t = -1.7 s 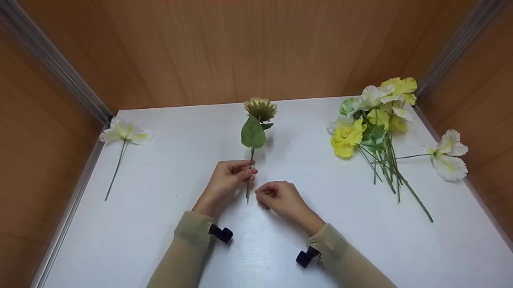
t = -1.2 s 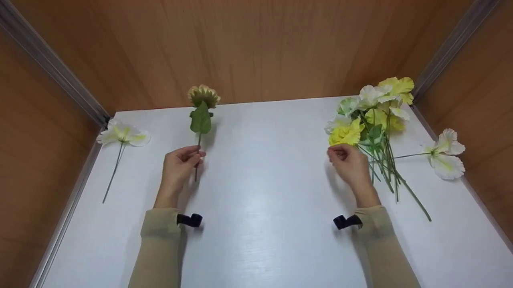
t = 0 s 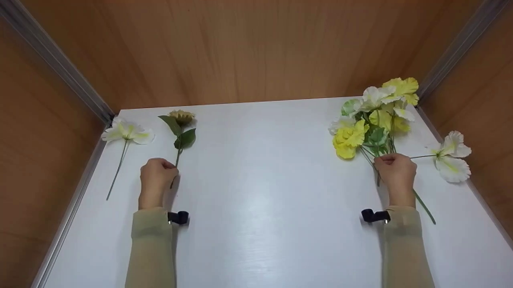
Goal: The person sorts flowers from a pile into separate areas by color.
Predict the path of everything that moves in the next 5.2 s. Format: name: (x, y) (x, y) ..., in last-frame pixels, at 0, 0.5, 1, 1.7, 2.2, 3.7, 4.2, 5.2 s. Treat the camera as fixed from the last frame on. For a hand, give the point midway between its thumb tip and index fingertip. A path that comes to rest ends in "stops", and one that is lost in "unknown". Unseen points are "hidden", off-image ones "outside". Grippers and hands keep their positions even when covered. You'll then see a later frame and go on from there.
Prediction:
white iris flower: (378, 98) (403, 85) (428, 87) (277, 97) (262, 111) (262, 100) (203, 84) (130, 114)
left hand: (170, 170) (173, 169) (175, 162) (246, 158) (261, 167) (246, 160) (197, 146) (121, 161)
right hand: (373, 159) (381, 148) (379, 136) (279, 165) (258, 183) (281, 171) (388, 152) (391, 159)

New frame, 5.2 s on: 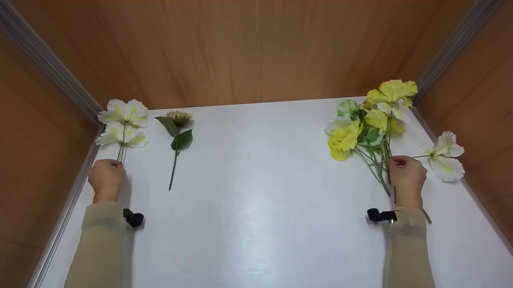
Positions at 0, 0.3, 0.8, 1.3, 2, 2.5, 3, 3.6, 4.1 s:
yellow iris flower: (394, 94) (394, 94) (409, 95) (388, 66) (265, 91) (253, 96) (253, 95) (263, 96) (265, 98)
left hand: (115, 165) (112, 167) (111, 162) (178, 147) (264, 161) (262, 163) (258, 161) (263, 164) (259, 162)
right hand: (386, 159) (386, 160) (394, 155) (370, 136) (272, 170) (260, 182) (257, 187) (257, 188) (268, 182)

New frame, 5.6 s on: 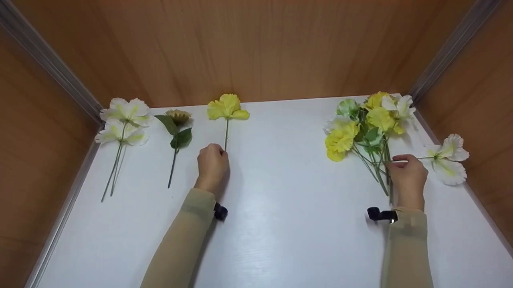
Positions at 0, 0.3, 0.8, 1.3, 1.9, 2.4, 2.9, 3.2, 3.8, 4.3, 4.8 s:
white iris flower: (446, 158) (446, 158) (446, 158) (446, 158) (446, 158) (462, 125) (390, 89) (321, 97) (295, 107) (296, 110) (277, 97)
left hand: (221, 155) (221, 156) (222, 157) (222, 157) (232, 156) (249, 161) (264, 160) (274, 164) (282, 180) (283, 180) (251, 159)
right hand: (387, 160) (387, 161) (386, 164) (384, 159) (388, 154) (404, 147) (349, 132) (302, 148) (283, 158) (284, 155) (310, 149)

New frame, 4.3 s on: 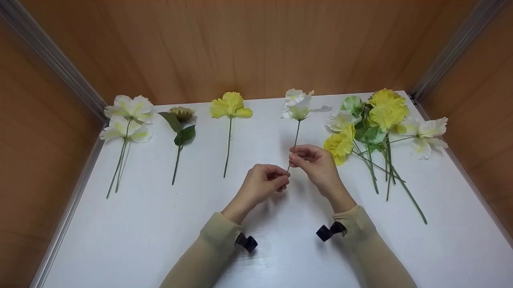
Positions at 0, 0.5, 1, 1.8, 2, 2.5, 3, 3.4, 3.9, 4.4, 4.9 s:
white iris flower: (299, 110) (280, 96) (153, 89) (117, 118) (119, 119) (114, 119) stops
white iris flower: (423, 135) (423, 135) (423, 135) (423, 135) (423, 135) (423, 135) (423, 135) (423, 135) (434, 129) (418, 95) (339, 86)
tan flower with green leaves: hidden hidden hidden hidden hidden hidden hidden (369, 110) (371, 106) (375, 94) (357, 88)
left hand: (285, 178) (254, 157) (143, 144) (113, 177) (117, 179) (119, 181) (119, 180) (119, 175) (124, 165) (156, 156) (225, 155)
right hand: (286, 154) (312, 148) (382, 152) (385, 163) (385, 163) (386, 163) (386, 163) (391, 161) (394, 157) (384, 148) (352, 142)

